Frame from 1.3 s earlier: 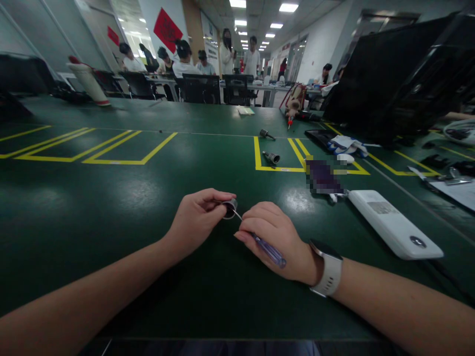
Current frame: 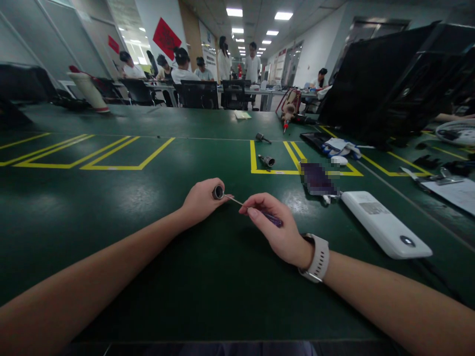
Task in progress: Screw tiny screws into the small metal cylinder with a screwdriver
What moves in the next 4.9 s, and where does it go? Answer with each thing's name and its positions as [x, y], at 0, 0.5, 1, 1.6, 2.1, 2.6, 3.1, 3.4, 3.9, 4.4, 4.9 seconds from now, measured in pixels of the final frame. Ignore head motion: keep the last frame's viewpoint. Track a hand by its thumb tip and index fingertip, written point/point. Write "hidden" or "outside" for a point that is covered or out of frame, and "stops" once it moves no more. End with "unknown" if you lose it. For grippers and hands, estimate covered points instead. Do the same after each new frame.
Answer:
small metal cylinder: [218, 192] [220, 201] [219, 202] [218, 201] [218, 202] [222, 198] [222, 201] [218, 199] [222, 204] stops
purple-handled screwdriver: [260, 213] [249, 215] [249, 206] [247, 205] [246, 206] [247, 209] [252, 212] [246, 204] [247, 207] [248, 208] [254, 210]
left hand: [234, 196]/[223, 196] [232, 199]/[225, 203] [231, 199]/[224, 203] [230, 198]/[222, 204] [232, 200]/[223, 204] [234, 204]/[227, 200] [234, 204]/[224, 204] [233, 202]/[223, 203] [230, 204]/[226, 206] [224, 202]/[224, 204] [231, 204]/[226, 207]
right hand: [249, 212]/[243, 209] [240, 220]/[238, 218] [247, 204]/[244, 208] [249, 203]/[243, 207] [249, 204]/[243, 207] [244, 208]/[238, 211] [243, 212]/[237, 216] [249, 203]/[244, 206] [248, 202]/[244, 207] [251, 203]/[247, 209] [245, 209]/[243, 217]

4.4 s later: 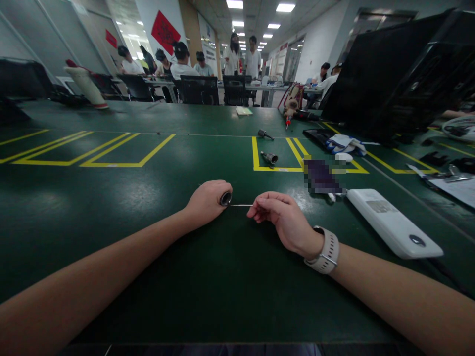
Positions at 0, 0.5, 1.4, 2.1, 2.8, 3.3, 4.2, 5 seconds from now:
purple-handled screwdriver: [254, 206] [260, 208] [254, 224] [257, 222] [252, 224] [256, 204] stops
right hand: [257, 201]/[254, 207] [251, 206]/[248, 215] [245, 224]/[242, 229] [248, 222]/[245, 230] [246, 225]/[243, 233] [257, 199]/[254, 207] [255, 203]/[251, 212] [256, 200]/[251, 208]

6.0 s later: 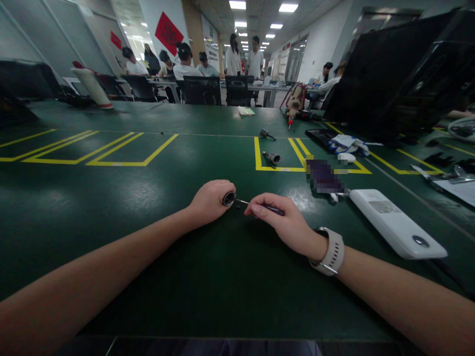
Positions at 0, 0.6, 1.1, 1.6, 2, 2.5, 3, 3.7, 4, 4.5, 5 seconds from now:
purple-handled screwdriver: [261, 206] [263, 205] [270, 203] [259, 208] [261, 209] [257, 201] [257, 202] [263, 201] [266, 202] [265, 202] [270, 196]
left hand: [231, 197]/[230, 201] [230, 199]/[231, 201] [232, 197]/[230, 199] [237, 197]/[230, 200] [239, 200]/[231, 202] [238, 196]/[229, 200] [238, 199]/[231, 203] [237, 198]/[231, 200] [237, 197]/[230, 198] [238, 203]/[239, 203] [238, 204]/[238, 203]
right hand: [252, 208]/[246, 214] [261, 201]/[259, 211] [264, 199]/[264, 211] [249, 210]/[243, 211] [251, 208]/[247, 219] [259, 197]/[254, 203] [257, 198]/[253, 206] [265, 194]/[263, 201] [266, 197]/[265, 205] [263, 197]/[263, 206] [271, 190]/[271, 197]

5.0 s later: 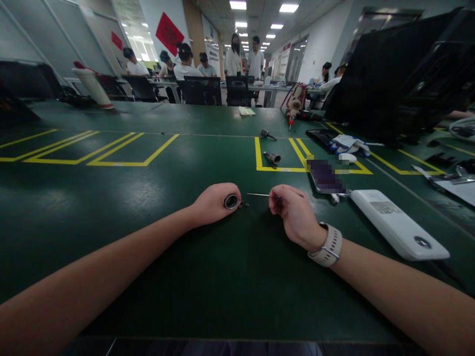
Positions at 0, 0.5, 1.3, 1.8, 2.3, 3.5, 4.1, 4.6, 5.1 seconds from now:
small metal cylinder: [231, 201] [225, 190] [226, 185] [228, 186] [228, 187] stops
purple-handled screwdriver: [271, 196] [272, 193] [272, 195] [276, 194] [275, 195] [279, 198] [283, 197] [280, 202] [280, 196]
tiny screw: [246, 205] [246, 205] [246, 205] [246, 205] [249, 206] [256, 208] [257, 215] [256, 214] [244, 202]
left hand: [239, 204]/[239, 203] [242, 195]/[228, 188] [227, 187]/[235, 176] [228, 189]/[235, 178] [232, 190]/[235, 177] stops
right hand: [273, 190]/[272, 197] [265, 188]/[262, 192] [264, 189]/[264, 201] [270, 184]/[267, 195] [267, 186]/[264, 196] [266, 187]/[272, 207] [274, 179]/[275, 201] [259, 194]/[270, 209] [267, 185]/[267, 199]

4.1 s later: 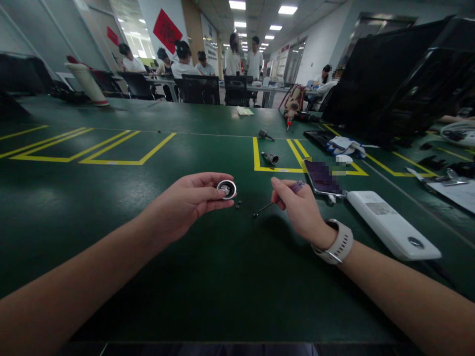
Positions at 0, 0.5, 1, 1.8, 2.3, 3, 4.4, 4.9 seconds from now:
small metal cylinder: [226, 190] [227, 190] [226, 191] [224, 191] [229, 196] [233, 205] [233, 211] [232, 210]
purple-handled screwdriver: [281, 198] [277, 203] [278, 197] [274, 214] [276, 237] [262, 244] [268, 234] [273, 233]
tiny screw: [255, 216] [253, 215] [241, 203] [253, 223] [236, 206] hidden hidden hidden
left hand: [230, 193]/[234, 179] [230, 193]/[234, 179] [229, 194]/[233, 180] [227, 194]/[232, 180] [231, 200]/[236, 186] [239, 207]/[241, 195] [238, 212]/[246, 199] [240, 210]/[246, 197]
right hand: [272, 180]/[273, 202] [257, 195]/[267, 210] [265, 186]/[264, 200] [257, 210]/[265, 223] [255, 230]/[253, 235] [242, 240]/[240, 244] [247, 236]/[246, 237] [252, 230]/[251, 237]

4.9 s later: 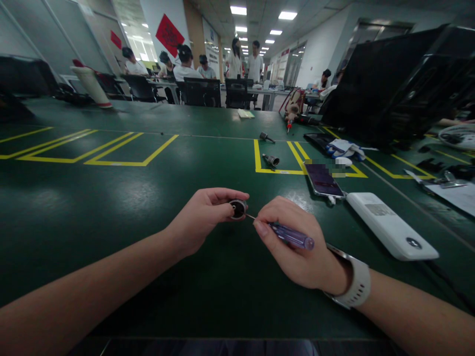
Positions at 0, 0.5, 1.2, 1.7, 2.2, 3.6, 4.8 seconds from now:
small metal cylinder: [237, 209] [239, 208] [235, 202] [236, 203] [235, 204] [226, 194] [217, 195]
purple-handled screwdriver: [278, 229] [272, 230] [277, 202] [275, 222] [272, 233] [284, 194] [269, 212]
left hand: [245, 209]/[250, 197] [245, 211]/[250, 197] [240, 204]/[244, 190] [243, 204]/[246, 191] [244, 201]/[247, 191] [235, 195]/[237, 185] [221, 198]/[224, 185]
right hand: [258, 227]/[257, 233] [257, 229]/[251, 233] [267, 200]/[264, 203] [258, 222]/[254, 225] [255, 235]/[250, 235] [277, 190]/[273, 196] [255, 212]/[251, 219]

